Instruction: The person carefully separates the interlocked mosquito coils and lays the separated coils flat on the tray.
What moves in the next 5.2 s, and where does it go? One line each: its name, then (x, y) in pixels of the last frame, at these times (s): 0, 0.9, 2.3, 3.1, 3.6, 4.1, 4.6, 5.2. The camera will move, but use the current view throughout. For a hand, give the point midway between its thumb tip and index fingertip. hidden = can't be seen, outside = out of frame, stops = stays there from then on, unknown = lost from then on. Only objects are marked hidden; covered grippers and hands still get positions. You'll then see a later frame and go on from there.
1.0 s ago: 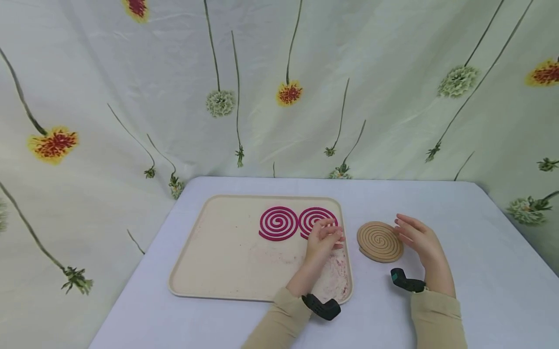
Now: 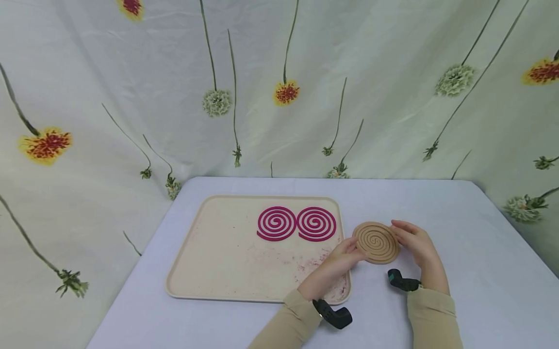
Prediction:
tan interlocked mosquito coils: (376, 242) (379, 243) (325, 213) (318, 208) (323, 212) (323, 215) (325, 217) (326, 220)
left hand: (352, 244) (347, 242) (290, 216) (303, 208) (310, 212) (310, 214) stops
right hand: (379, 223) (378, 222) (333, 209) (314, 210) stops

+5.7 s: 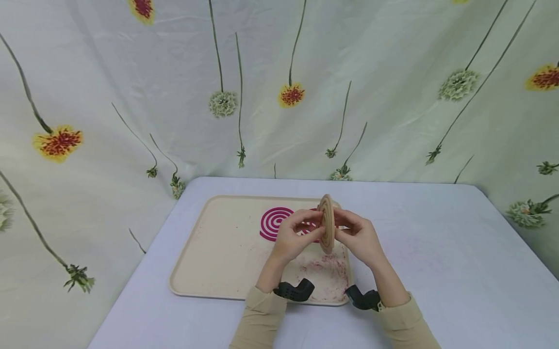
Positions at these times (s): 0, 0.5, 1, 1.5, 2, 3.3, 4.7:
left hand: (311, 222) (310, 228) (310, 224) (307, 222) (306, 220) (299, 223) (299, 220)
right hand: (319, 218) (316, 224) (318, 221) (319, 218) (323, 216) (337, 222) (333, 225)

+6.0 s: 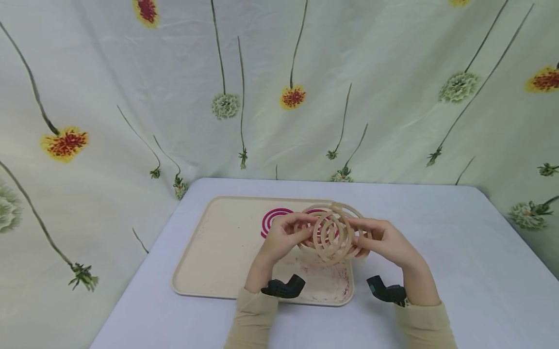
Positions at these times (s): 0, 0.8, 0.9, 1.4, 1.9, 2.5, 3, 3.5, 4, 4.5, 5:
tan interlocked mosquito coils: (330, 233) (333, 229) (332, 227) (332, 230) (333, 236) (333, 228) (333, 240) (334, 243) (332, 231) stops

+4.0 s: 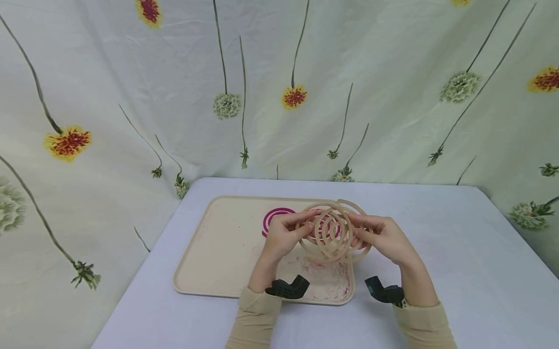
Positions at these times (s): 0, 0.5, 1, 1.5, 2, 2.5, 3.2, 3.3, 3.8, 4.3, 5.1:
tan interlocked mosquito coils: (333, 231) (333, 232) (333, 229) (333, 223) (340, 227) (337, 235) (327, 210) (326, 210) (329, 239) (327, 222) (335, 244)
left hand: (305, 219) (305, 219) (303, 216) (303, 211) (307, 223) (308, 231) (298, 207) (296, 208) (300, 234) (298, 216) (306, 233)
right hand: (339, 224) (337, 224) (336, 220) (338, 215) (344, 218) (340, 226) (335, 206) (334, 207) (332, 228) (332, 213) (337, 230)

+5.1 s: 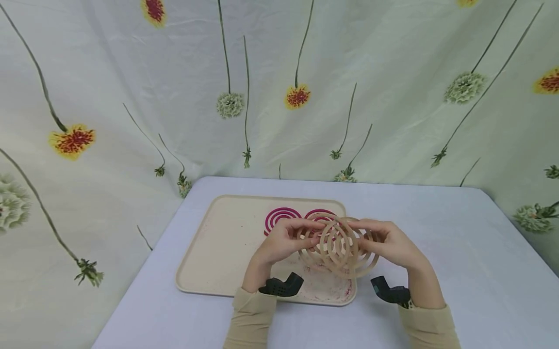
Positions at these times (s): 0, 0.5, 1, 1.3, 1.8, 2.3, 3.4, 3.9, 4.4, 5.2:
tan interlocked mosquito coils: (338, 244) (334, 218) (335, 210) (327, 219) (337, 233) (334, 207) (332, 222) (332, 227) (333, 230) (331, 212)
left hand: (309, 234) (303, 212) (303, 219) (294, 218) (304, 229) (299, 211) (296, 217) (298, 220) (299, 222) (297, 218)
right hand: (340, 231) (342, 209) (348, 199) (340, 218) (342, 231) (344, 205) (345, 227) (347, 229) (344, 227) (343, 209)

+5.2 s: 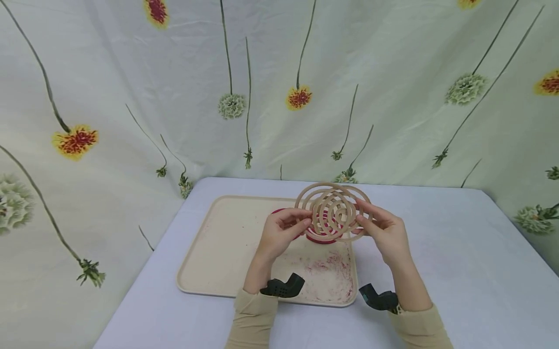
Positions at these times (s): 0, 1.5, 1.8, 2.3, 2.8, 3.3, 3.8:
tan interlocked mosquito coils: (333, 212) (333, 211) (334, 214) (339, 237) (341, 211) (339, 218) (341, 226)
left hand: (299, 219) (294, 211) (298, 215) (307, 233) (305, 214) (307, 217) (309, 223)
right hand: (345, 209) (347, 206) (345, 212) (342, 228) (350, 204) (346, 212) (347, 218)

